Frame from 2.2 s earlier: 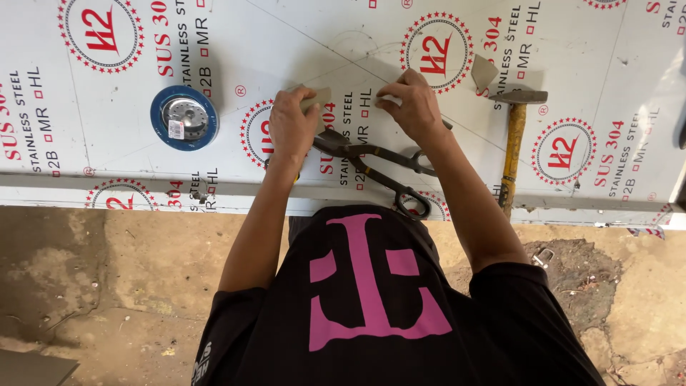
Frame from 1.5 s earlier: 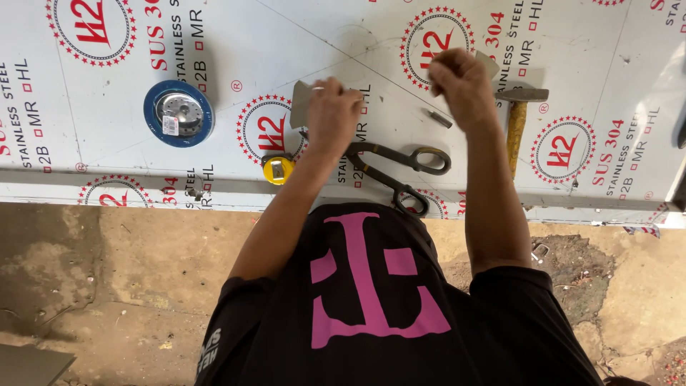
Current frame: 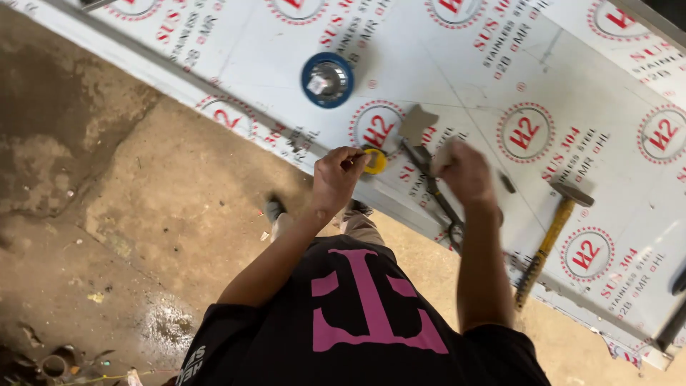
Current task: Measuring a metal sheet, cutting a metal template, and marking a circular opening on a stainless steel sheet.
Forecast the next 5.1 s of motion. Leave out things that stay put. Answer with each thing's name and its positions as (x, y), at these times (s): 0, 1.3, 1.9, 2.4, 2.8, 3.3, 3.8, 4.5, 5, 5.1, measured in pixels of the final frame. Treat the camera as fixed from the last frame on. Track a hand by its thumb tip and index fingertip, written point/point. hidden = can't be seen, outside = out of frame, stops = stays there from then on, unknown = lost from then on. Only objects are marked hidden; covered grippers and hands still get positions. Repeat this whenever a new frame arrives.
small gray sheet metal offcut: (445, 153) outside outside outside outside outside outside outside outside hidden
left hand: (368, 157)/(361, 153) outside outside outside outside outside outside outside outside outside
right hand: (441, 160)/(443, 157) outside outside outside outside outside outside outside outside outside

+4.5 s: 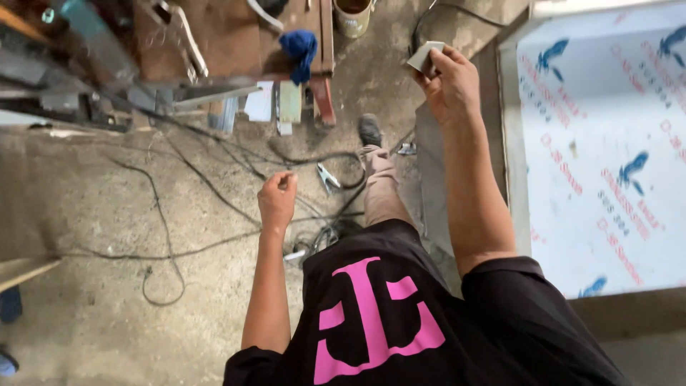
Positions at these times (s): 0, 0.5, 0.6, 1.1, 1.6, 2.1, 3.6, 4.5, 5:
small gray sheet metal offcut: (424, 57) outside hidden hidden hidden hidden hidden hidden hidden
left hand: (295, 176)/(290, 175) (266, 87)/(252, 85) (265, 107)/(250, 106) (294, 211)/(292, 217) (355, 306)/(356, 310) outside outside outside outside
right hand: (437, 51)/(431, 45) outside outside (367, 88)/(370, 94) (329, 138)/(335, 139) (290, 303)/(294, 297) outside outside outside

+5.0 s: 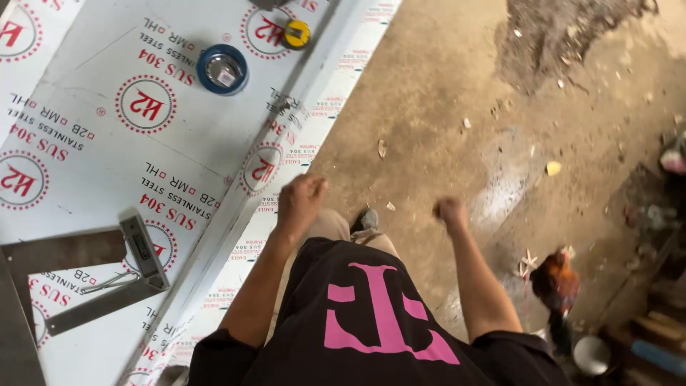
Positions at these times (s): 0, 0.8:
notched gray metal template: (268, 3) outside
left hand: (324, 185)/(322, 181) (259, 4)/(265, 20)
right hand: (439, 200)/(437, 207) outside

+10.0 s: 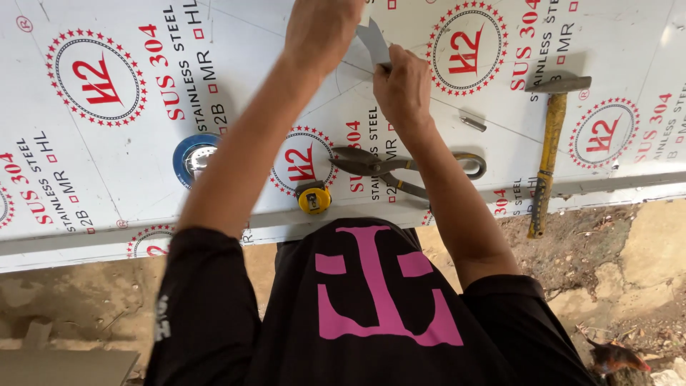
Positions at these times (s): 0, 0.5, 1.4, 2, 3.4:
notched gray metal template: (373, 41) (377, 34) (396, 45) (399, 58) (399, 85)
left hand: outside (386, 68)/(402, 61) (394, 62)/(407, 52) (385, 74)/(395, 72) (380, 73)/(381, 79)
right hand: (381, 68)/(394, 70) (382, 56)/(396, 56) (380, 16)/(387, 23) (394, 32)/(403, 22) (427, 77)/(429, 77)

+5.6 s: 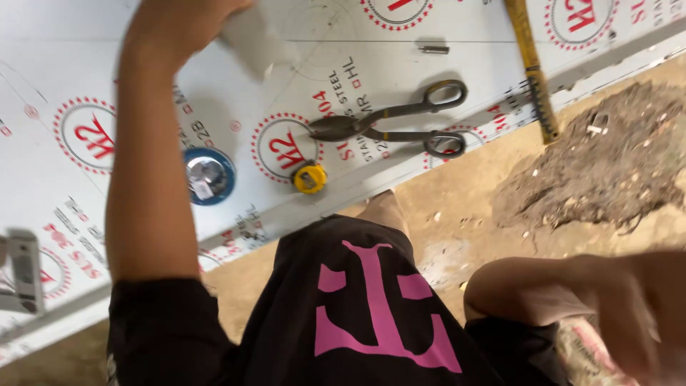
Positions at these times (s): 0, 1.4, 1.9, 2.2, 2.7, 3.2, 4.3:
notched gray metal template: (252, 41) (291, 252) (280, 218) (321, 171) (321, 161) (321, 150) hidden
round steel sink drain with blue rim: (206, 176) (206, 176) (206, 176) (201, 171) (330, 95) (318, 37) (320, 36)
left hand: (225, 20)/(224, 28) (264, 237)/(272, 239) (240, 198)/(255, 206) (243, 171)/(170, 162) (291, 101)/(318, 79) (310, 81)/(291, 57) (320, 76)/(283, 26)
right hand: (673, 230)/(579, 239) (421, 284)/(409, 276) (298, 217)/(292, 204) (332, 166)/(344, 162) (341, 143)/(337, 55) (330, 77)/outside (330, 70)/outside

